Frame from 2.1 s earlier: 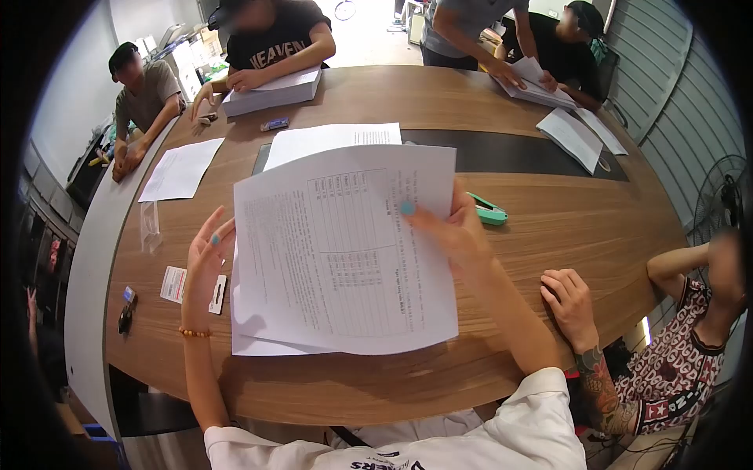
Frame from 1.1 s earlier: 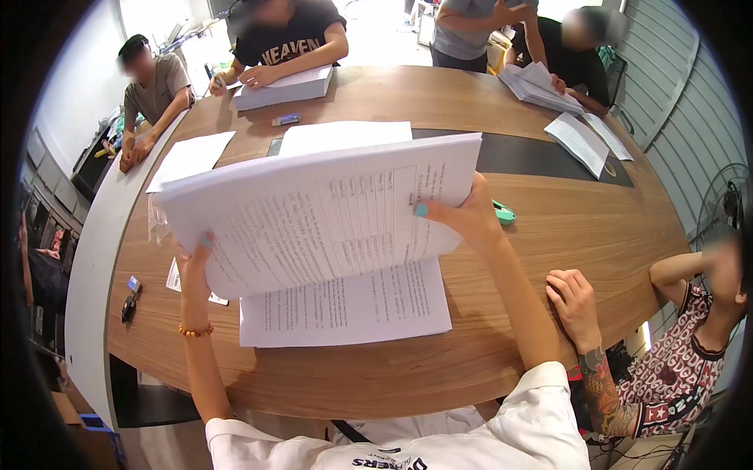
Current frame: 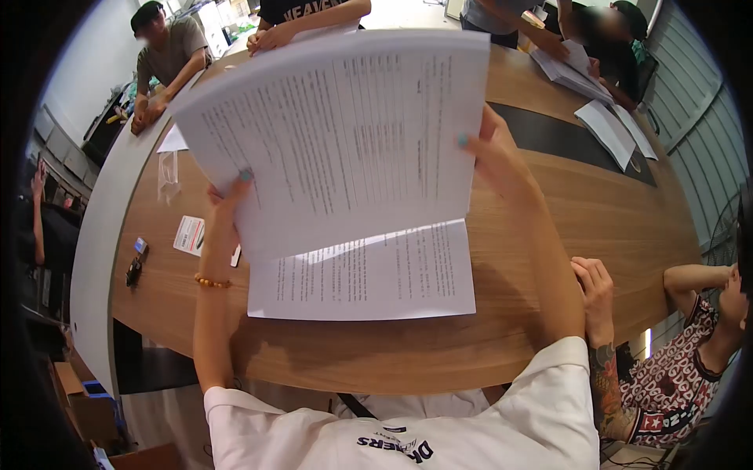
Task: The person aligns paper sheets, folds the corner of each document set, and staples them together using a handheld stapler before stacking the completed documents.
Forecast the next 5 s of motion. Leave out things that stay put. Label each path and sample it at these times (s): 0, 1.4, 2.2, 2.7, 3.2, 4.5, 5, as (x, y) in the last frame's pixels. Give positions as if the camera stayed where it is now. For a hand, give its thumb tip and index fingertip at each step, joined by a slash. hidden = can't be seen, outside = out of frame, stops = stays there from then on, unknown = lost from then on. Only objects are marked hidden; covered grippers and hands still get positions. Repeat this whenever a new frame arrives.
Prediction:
sheaf of printed sheets with a table on the top page: (341, 139) (359, 150) (369, 238) (375, 238) (389, 234) (375, 227) (374, 232)
left hand: (248, 175)/(243, 161) (246, 183)/(245, 171) (278, 229)/(276, 230) (265, 230)/(254, 255) (414, 171)/(423, 162) (235, 179)/(266, 167) (251, 173)/(275, 164)
right hand: (451, 125)/(442, 102) (435, 177)/(437, 158) (447, 228)/(442, 232) (456, 238)/(469, 249) (434, 319)/(428, 296) (474, 168)/(454, 150) (473, 163)/(446, 161)

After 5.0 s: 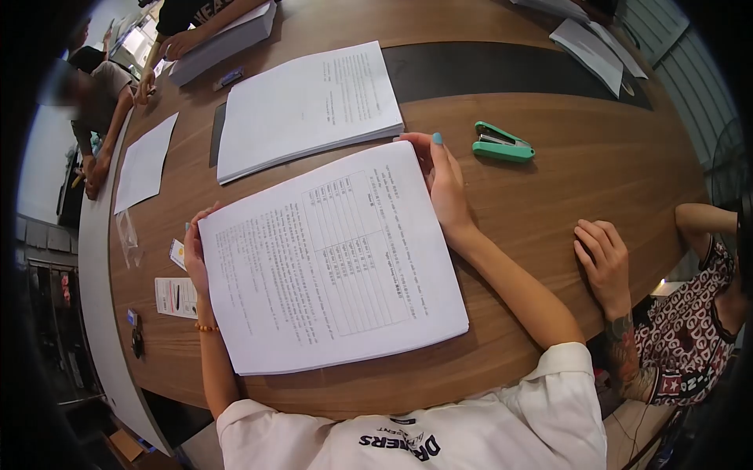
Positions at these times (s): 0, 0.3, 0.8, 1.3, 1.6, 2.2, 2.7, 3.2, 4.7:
sheaf of printed sheets with a table on the top page: (329, 261) (334, 260) (341, 269) (358, 259) (360, 265) (391, 257) (390, 256) (363, 260) (336, 272)
left hand: (189, 225)/(209, 204) (199, 227)/(211, 206) (278, 155)/(296, 149) (371, 152)/(379, 146) (373, 155)/(381, 142) (368, 158)/(376, 143) (362, 158)/(375, 138) (370, 158)/(383, 144) (377, 173)/(385, 142)
right hand: (435, 137)/(399, 140) (417, 145)/(397, 143) (439, 320)/(427, 283) (408, 332)/(395, 321) (471, 181)/(444, 162) (433, 185)/(422, 152) (435, 182)/(421, 151) (439, 172)/(409, 153) (422, 183)/(410, 147)

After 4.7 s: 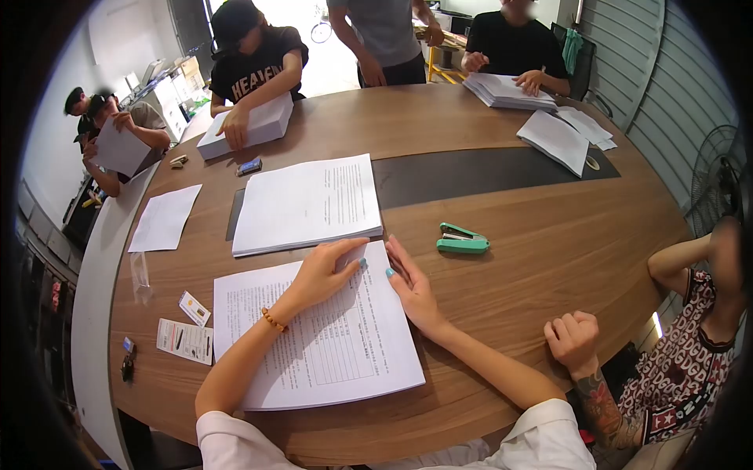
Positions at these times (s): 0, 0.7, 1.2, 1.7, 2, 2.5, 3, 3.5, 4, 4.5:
left hand: (357, 263)/(364, 240) (355, 267)/(365, 240) (359, 265)/(363, 236) (353, 269)/(353, 258) (352, 267)/(352, 256) (346, 274)/(354, 274) (350, 273)/(354, 271) (346, 269)/(358, 267) stops
right hand: (390, 271)/(383, 244) (387, 276)/(392, 234) (378, 286)/(380, 255) (378, 286)/(384, 251) (385, 281)/(370, 259) (383, 284)/(382, 253) (385, 281)/(374, 254) (385, 281)/(382, 253) stops

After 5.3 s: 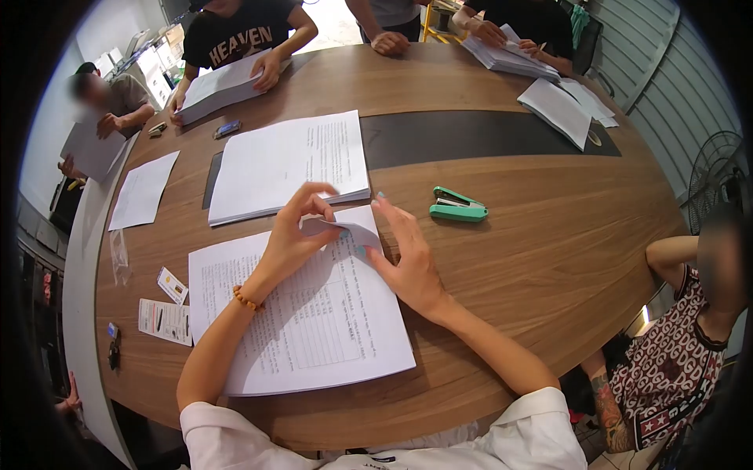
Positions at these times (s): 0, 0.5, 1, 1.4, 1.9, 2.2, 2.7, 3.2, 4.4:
green stapler: (458, 206) (458, 206) (458, 206) (458, 206) (458, 206) (458, 206) (458, 206) (452, 205) (381, 205)
left hand: (337, 234)/(345, 214) (335, 227)/(351, 197) (336, 217)/(350, 202) (335, 219)/(352, 201) (336, 219)/(353, 201) (334, 218)/(354, 200) (334, 219)/(354, 202) (333, 217)/(351, 196) (338, 213)/(351, 202)
right hand: (373, 244)/(367, 213) (376, 221)/(373, 209) (374, 216)/(371, 209) (375, 214)/(372, 204) (373, 214)/(371, 211) (380, 215)/(372, 215) (376, 218)/(369, 217) (446, 220)/(458, 188) (365, 201)/(388, 214)

